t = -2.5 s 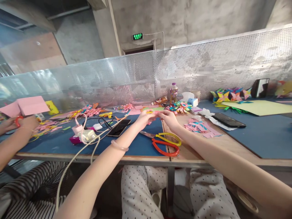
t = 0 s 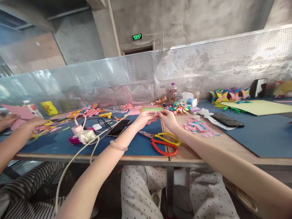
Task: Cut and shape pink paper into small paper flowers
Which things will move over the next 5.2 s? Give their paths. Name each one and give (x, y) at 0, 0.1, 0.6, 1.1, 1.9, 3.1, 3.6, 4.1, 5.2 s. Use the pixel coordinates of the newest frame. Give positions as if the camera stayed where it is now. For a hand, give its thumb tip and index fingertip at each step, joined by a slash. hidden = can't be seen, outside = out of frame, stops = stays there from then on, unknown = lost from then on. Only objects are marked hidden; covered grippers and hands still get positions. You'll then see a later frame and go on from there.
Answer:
small folded pink paper: (156, 114) (156, 114) (156, 115) (156, 115) (155, 115) (156, 119) (164, 118) (174, 117) (174, 118)
right hand: (159, 113)/(157, 115) (159, 113)/(157, 115) (159, 114)/(156, 116) (158, 116)/(156, 116) (158, 118)/(153, 116) (159, 119)/(156, 122) (167, 118)/(163, 120) (176, 117)/(175, 117) (178, 118)/(175, 118)

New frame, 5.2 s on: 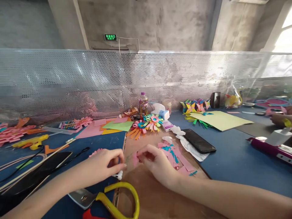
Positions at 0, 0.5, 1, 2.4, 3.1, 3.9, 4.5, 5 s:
small folded pink paper: (136, 158) (140, 152) (137, 154) (136, 160) (138, 160) (138, 163) stops
right hand: (142, 157)/(137, 159) (144, 156)/(140, 155) (140, 157)/(138, 160) (141, 156)/(140, 159) (140, 158)/(139, 161) (140, 160)/(140, 165) stops

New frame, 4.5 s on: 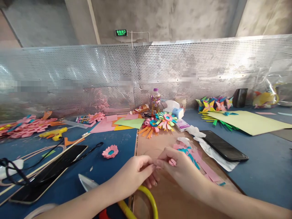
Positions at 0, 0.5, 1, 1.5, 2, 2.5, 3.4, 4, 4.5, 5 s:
small folded pink paper: (155, 165) (154, 165) (156, 160) (156, 161) (157, 165) (160, 175) (157, 172) (155, 159) stops
left hand: (158, 165)/(159, 174) (158, 166)/(159, 174) (156, 161)/(157, 170) (155, 160)/(158, 170) (157, 165)/(159, 174) (158, 175)/(157, 183) (157, 171)/(156, 179) (153, 156)/(153, 167) stops
right hand: (158, 161)/(160, 168) (155, 161)/(159, 168) (154, 160)/(155, 164) (156, 162)/(162, 177) (160, 168)/(166, 180) (159, 172)/(164, 183) (159, 167)/(167, 180) (188, 132)/(179, 130) unknown

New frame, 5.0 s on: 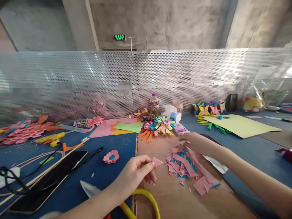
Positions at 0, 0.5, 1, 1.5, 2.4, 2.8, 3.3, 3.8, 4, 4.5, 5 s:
small folded pink paper: (157, 162) (157, 173) (159, 174) (152, 158) (151, 165) (150, 164) (151, 167) (153, 168) (153, 166) (152, 166) (150, 166)
left hand: (155, 162)/(157, 172) (159, 173)/(158, 182) (159, 170)/(161, 180) (150, 156)/(153, 167) (153, 160)/(155, 168) (151, 160)/(150, 170) (152, 159)/(151, 171) (153, 163)/(154, 171) (153, 161)/(154, 171) (152, 161)/(152, 171) (150, 160)/(150, 170)
right hand: (184, 143)/(179, 144) (156, 175)/(162, 185) (163, 127)/(164, 125) (153, 144)/(155, 153) (158, 164)/(151, 162) (161, 166)/(150, 163) (159, 165)/(150, 163) (157, 166)/(156, 168) (158, 166)/(157, 169) (160, 165)/(156, 167) (159, 168)/(155, 169)

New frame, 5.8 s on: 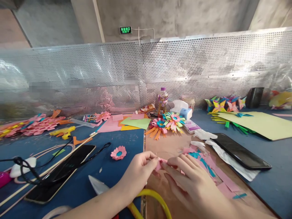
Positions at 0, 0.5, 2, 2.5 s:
small folded pink paper: (160, 164) (163, 164) (162, 167) (166, 165)
left hand: (159, 157)/(160, 169) (162, 159)/(164, 167) (161, 160)/(162, 164) (157, 164)/(156, 165)
right hand: (172, 175)/(164, 173) (167, 164)/(171, 174) (165, 165)/(167, 175) (168, 162)/(171, 171)

